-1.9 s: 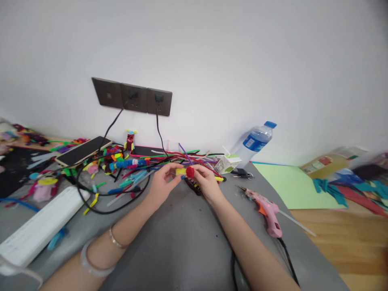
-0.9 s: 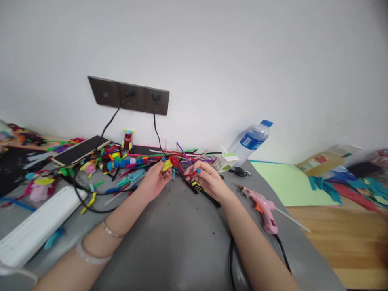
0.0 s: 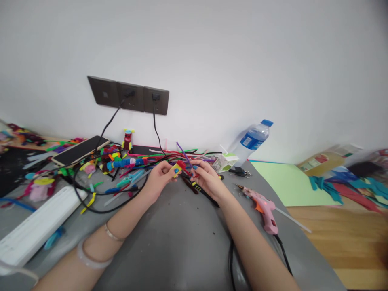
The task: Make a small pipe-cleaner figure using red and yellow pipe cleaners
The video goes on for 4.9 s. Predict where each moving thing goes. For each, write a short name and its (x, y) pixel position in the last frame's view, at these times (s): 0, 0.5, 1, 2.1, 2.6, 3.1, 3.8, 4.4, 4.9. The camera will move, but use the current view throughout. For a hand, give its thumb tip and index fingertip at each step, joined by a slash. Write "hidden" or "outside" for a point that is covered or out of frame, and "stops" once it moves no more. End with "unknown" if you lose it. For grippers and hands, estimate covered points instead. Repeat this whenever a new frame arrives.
red and yellow pipe-cleaner figure: (179, 168) (181, 171) (184, 175) (179, 169) (177, 169) (175, 168) (169, 163) stops
left hand: (180, 169)/(172, 172) (182, 171)/(174, 174) (182, 179)/(176, 178) (178, 175)/(171, 174) (178, 170)/(169, 174) (175, 171)/(166, 174) (170, 167)/(161, 170) stops
right hand: (193, 167)/(191, 163) (185, 176)/(185, 173) (184, 176)/(185, 176) (186, 172)/(185, 172) (184, 172)/(186, 172) (187, 172)/(185, 171) (200, 189)/(196, 170) (198, 177)/(197, 171) (196, 188)/(198, 172)

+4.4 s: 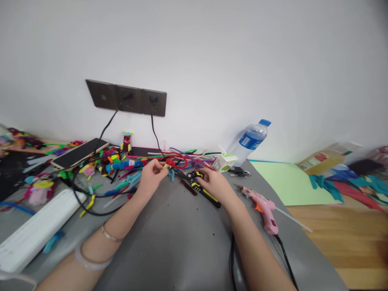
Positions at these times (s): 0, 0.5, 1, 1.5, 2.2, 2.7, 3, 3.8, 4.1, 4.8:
red and yellow pipe-cleaner figure: (168, 164) (167, 164) (168, 165) (161, 160) (160, 159) (159, 159) (159, 158) (159, 158) (163, 160) (165, 159)
black and yellow wire cutters: (199, 184) (198, 181) (198, 182) (206, 183) (206, 178) (197, 167) (195, 174) (180, 180) stops
left hand: (170, 169)/(160, 171) (168, 167)/(158, 172) (168, 168)/(158, 172) (163, 162)/(153, 169) (163, 161)/(153, 168) (162, 160)/(151, 168) (161, 160)/(151, 167) (161, 160)/(153, 165) (165, 162)/(155, 166) (164, 161)/(160, 156)
right hand: (197, 178)/(196, 172) (195, 188)/(197, 173) (193, 186)/(199, 178) (198, 179)/(199, 175) (212, 164)/(195, 182) (204, 162)/(186, 166) (188, 182)/(188, 162) (178, 193)/(177, 174) (178, 193)/(177, 177) (178, 191)/(177, 179)

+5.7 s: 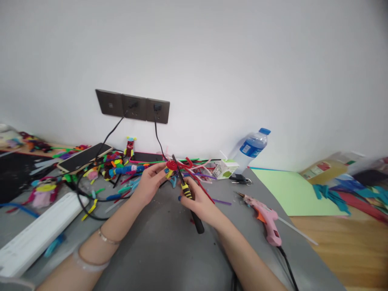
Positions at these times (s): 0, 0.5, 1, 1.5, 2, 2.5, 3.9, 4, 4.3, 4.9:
red and yellow pipe-cleaner figure: (171, 168) (172, 168) (171, 167) (178, 175) (186, 188) (187, 192) (183, 179) stops
black and yellow wire cutters: (186, 189) (188, 187) (201, 178) (196, 190) (198, 197) stops
left hand: (170, 169)/(170, 164) (171, 169)/(171, 164) (169, 168)/(169, 163) (177, 177)/(178, 171) (183, 191)/(187, 185) (186, 195)/(187, 187) (182, 179)/(183, 174) (182, 179)/(183, 173) (179, 178)/(179, 171) (181, 179)/(181, 174)
right hand: (181, 199)/(178, 186) (183, 197)/(179, 186) (194, 183)/(195, 173) (198, 180)/(198, 176) (191, 178)/(191, 186) (192, 184)/(192, 188) (189, 175)/(189, 179) (190, 174)/(190, 178) (186, 180)/(185, 175) (185, 180)/(185, 177)

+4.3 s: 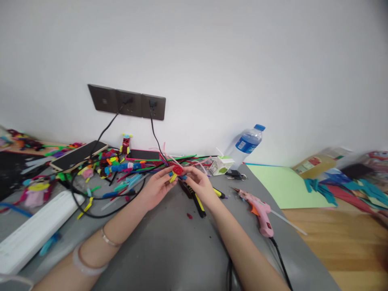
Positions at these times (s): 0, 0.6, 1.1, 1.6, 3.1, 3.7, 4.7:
red and yellow pipe-cleaner figure: (176, 173) (178, 174) (178, 174) (178, 174) (179, 175) (185, 187) (184, 187)
left hand: (175, 174)/(175, 167) (177, 175)/(178, 171) (181, 179)/(178, 175) (180, 180)/(179, 173) (179, 175)/(175, 174) (181, 182)/(182, 184) (179, 183)/(181, 185)
right hand: (183, 177)/(181, 172) (181, 176)/(181, 173) (180, 176)/(181, 174) (179, 177)/(181, 175) (191, 170)/(184, 168) (190, 179)/(183, 175) (190, 176)/(191, 172)

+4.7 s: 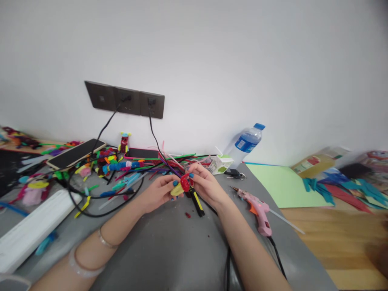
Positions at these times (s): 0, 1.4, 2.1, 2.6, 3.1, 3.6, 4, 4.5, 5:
red and yellow pipe-cleaner figure: (182, 186) (177, 174) (177, 176) (177, 176) (176, 174) (176, 175) stops
left hand: (178, 182)/(180, 184) (175, 178)/(175, 172) (176, 180)/(174, 174) (176, 179)/(174, 174) (177, 177)/(173, 171) (177, 178)/(174, 173) stops
right hand: (189, 175)/(189, 172) (185, 176)/(183, 171) (182, 178)/(183, 174) (183, 178)/(182, 174) (184, 176)/(183, 169) (184, 177)/(183, 171) (183, 179)/(184, 175) stops

